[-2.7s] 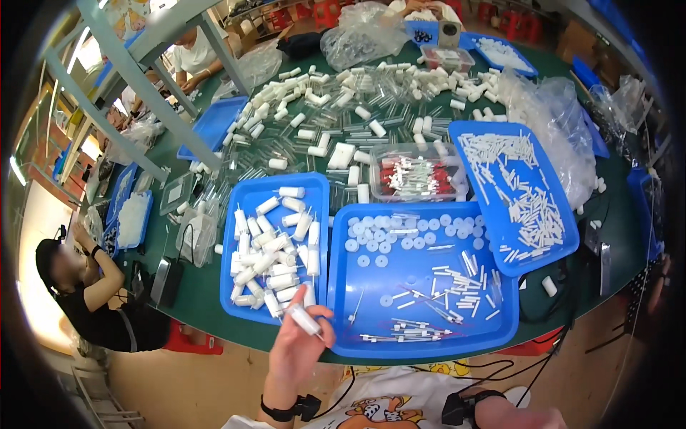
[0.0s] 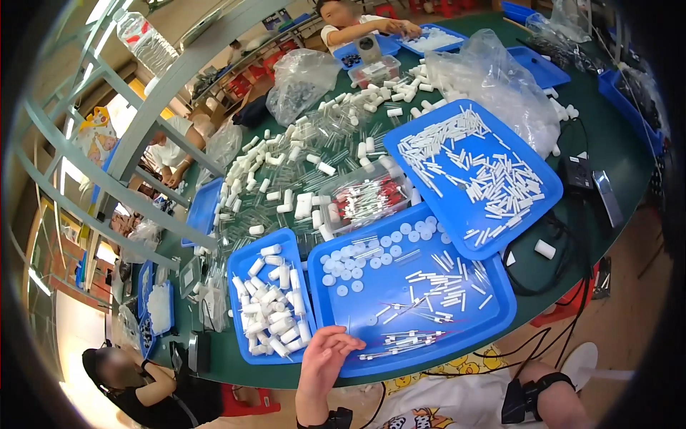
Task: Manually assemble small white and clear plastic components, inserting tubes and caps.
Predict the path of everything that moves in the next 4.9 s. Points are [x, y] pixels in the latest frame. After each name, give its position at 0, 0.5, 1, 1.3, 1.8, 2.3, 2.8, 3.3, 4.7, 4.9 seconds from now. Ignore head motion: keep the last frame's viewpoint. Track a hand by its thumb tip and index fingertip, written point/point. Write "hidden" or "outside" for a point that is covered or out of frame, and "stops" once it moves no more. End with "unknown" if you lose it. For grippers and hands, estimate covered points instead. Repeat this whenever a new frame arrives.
white earbud: hidden hidden hidden [518, 292] [528, 270] stops
left hand: [327, 351]/[341, 328] [361, 333]/[364, 321] [369, 331]/[371, 321] [380, 336]/[377, 323] [391, 341]/[384, 327] [392, 342]/[387, 329] [393, 340]/[391, 330] [386, 335]/[383, 326] [382, 339]/[379, 336] [383, 340]/[380, 337]

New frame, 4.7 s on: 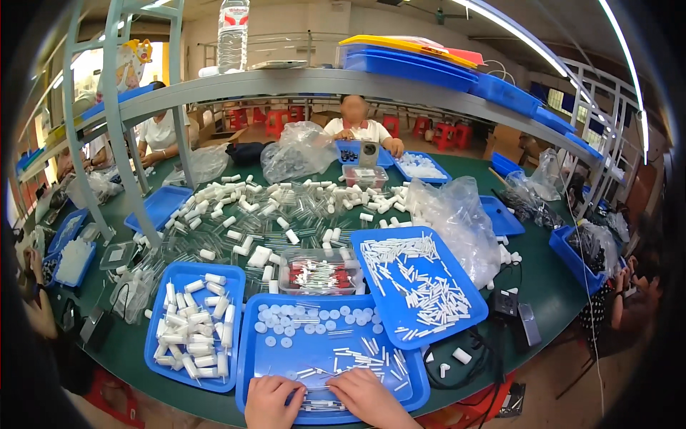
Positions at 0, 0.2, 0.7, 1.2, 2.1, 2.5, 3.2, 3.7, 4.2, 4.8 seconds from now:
left hand: [301, 393]/[299, 390] [302, 394]/[300, 391] [303, 394]/[300, 392] [307, 400]/[304, 396] [313, 410]/[310, 400] [312, 411]/[310, 402] [312, 411]/[309, 401] [310, 404]/[309, 395] [313, 396]/[311, 389] [311, 394]/[309, 389]
right hand: [336, 391]/[335, 385] [337, 391]/[337, 385] [337, 391]/[338, 384] [336, 398]/[336, 391] [335, 409]/[327, 397] [333, 410]/[327, 396] [334, 408]/[325, 393] [334, 406]/[326, 394] [334, 397]/[334, 389] [375, 373]/[377, 365]

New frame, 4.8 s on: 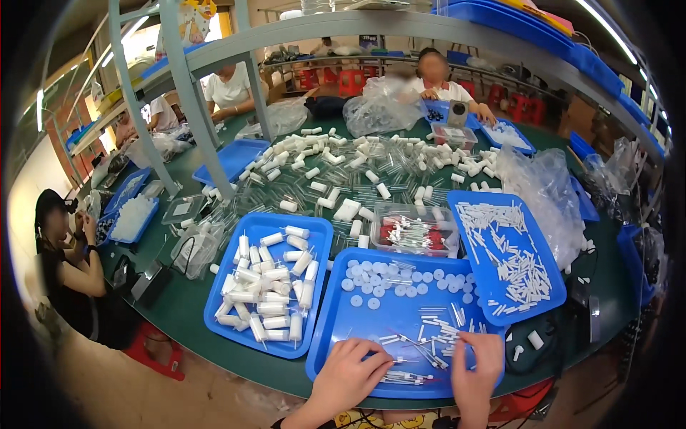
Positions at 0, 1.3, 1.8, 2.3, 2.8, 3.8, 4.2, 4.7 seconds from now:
white earbud: [518, 352] [530, 342] [537, 345] hidden hidden hidden hidden hidden
right hand: [460, 347]/[464, 339] [524, 353]/[527, 343] [538, 347]/[540, 337] unknown

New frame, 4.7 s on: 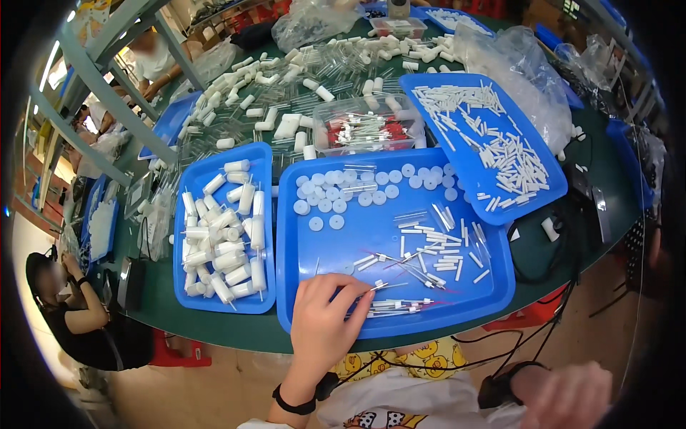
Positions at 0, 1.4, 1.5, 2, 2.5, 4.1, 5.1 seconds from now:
thin rod with white hub and red wire: [382, 285] [410, 342] [414, 337] [443, 320] [407, 338] [406, 368] [357, 357]
translucent round cap: [347, 269] [347, 269] [347, 269] [347, 269] [383, 329] [392, 372] [335, 362]
left hand: [366, 297]/[364, 291] [401, 352]/[400, 344] [398, 347]/[399, 337] [347, 281]/[345, 262] [376, 343]/[379, 309] [389, 379]/[389, 357] [337, 372]/[329, 351]

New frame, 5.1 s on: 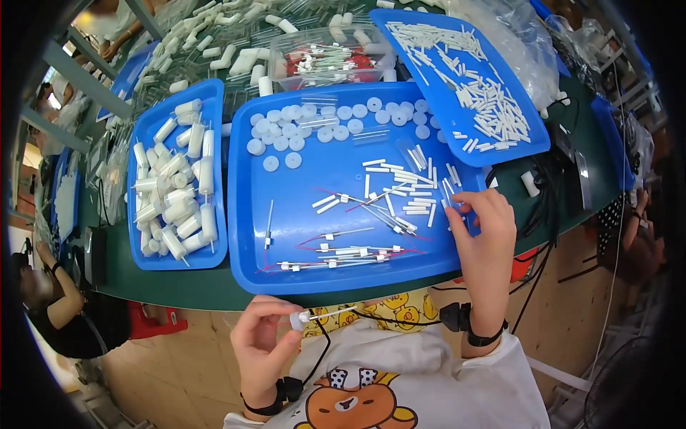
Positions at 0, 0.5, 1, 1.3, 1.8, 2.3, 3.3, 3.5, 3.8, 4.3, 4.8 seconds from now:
thin rod with white hub and red wire: [320, 314] [338, 317] [337, 323] [340, 325] [351, 334] [341, 337] [391, 235] [381, 233] stops
translucent round cap: [297, 321] [313, 322] [312, 329] [317, 332] [331, 337] [324, 339] [373, 225] [365, 225] stops
short white tube: [447, 204] [433, 219] [392, 312] [387, 315] [369, 331] [352, 338] [400, 239] [389, 237] stops
thin rod with white hub and red wire: hidden hidden hidden hidden hidden hidden [371, 199] [371, 199] [374, 195] [385, 187] [391, 197]
translucent round cap: [293, 160] [293, 160] [293, 160] [293, 160] [293, 160] [293, 160] [293, 160] [293, 160] [293, 160] [293, 160] [295, 225]
left hand: [300, 333]/[289, 308] [318, 336]/[305, 307] [317, 344]/[305, 315] [324, 345]/[311, 320] [335, 348]/[329, 326] [329, 353]/[322, 323] [302, 330]/[290, 299] [277, 303]/[273, 283] [296, 234]/[292, 219] [324, 203]/[307, 171] [289, 228]/[289, 200]
right hand: [453, 215]/[460, 208] [439, 238]/[443, 230] [393, 319]/[394, 304] [390, 321]/[390, 307] [363, 337]/[367, 325] [354, 345]/[351, 329] [392, 240]/[398, 228] [387, 235]/[390, 220] [393, 203]/[389, 192] [399, 195]/[399, 184] [397, 206]/[396, 195]

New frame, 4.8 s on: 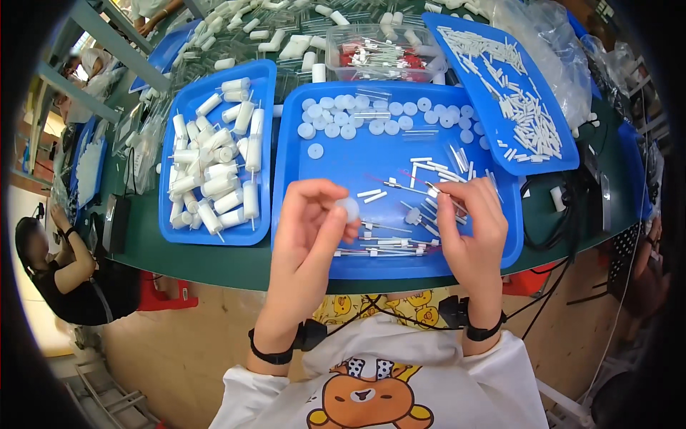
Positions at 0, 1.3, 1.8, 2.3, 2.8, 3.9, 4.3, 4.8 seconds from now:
thin rod with white hub and red wire: [437, 193] [416, 303] [408, 305] [388, 312] [392, 321] [349, 306] [354, 307] [371, 313]
translucent round cap: [346, 210] [364, 299] [376, 306] [372, 312] [367, 327] [323, 313] [329, 313] [348, 317]
short white tube: hidden hidden hidden hidden hidden [424, 284] [402, 299] [391, 310]
left hand: [341, 212]/[344, 185] [376, 325]/[366, 282] [386, 336]/[378, 291] [384, 324]/[375, 297] [374, 336]/[368, 310] [345, 336]/[328, 296] [349, 333]/[337, 299] [369, 336]/[357, 304]
right hand: [441, 203]/[442, 192] [431, 320]/[422, 296] [428, 323]/[413, 298] [391, 317]/[393, 299] [379, 326]/[370, 322] [439, 282]/[439, 267] [407, 305]/[408, 289] [399, 315]/[399, 301]

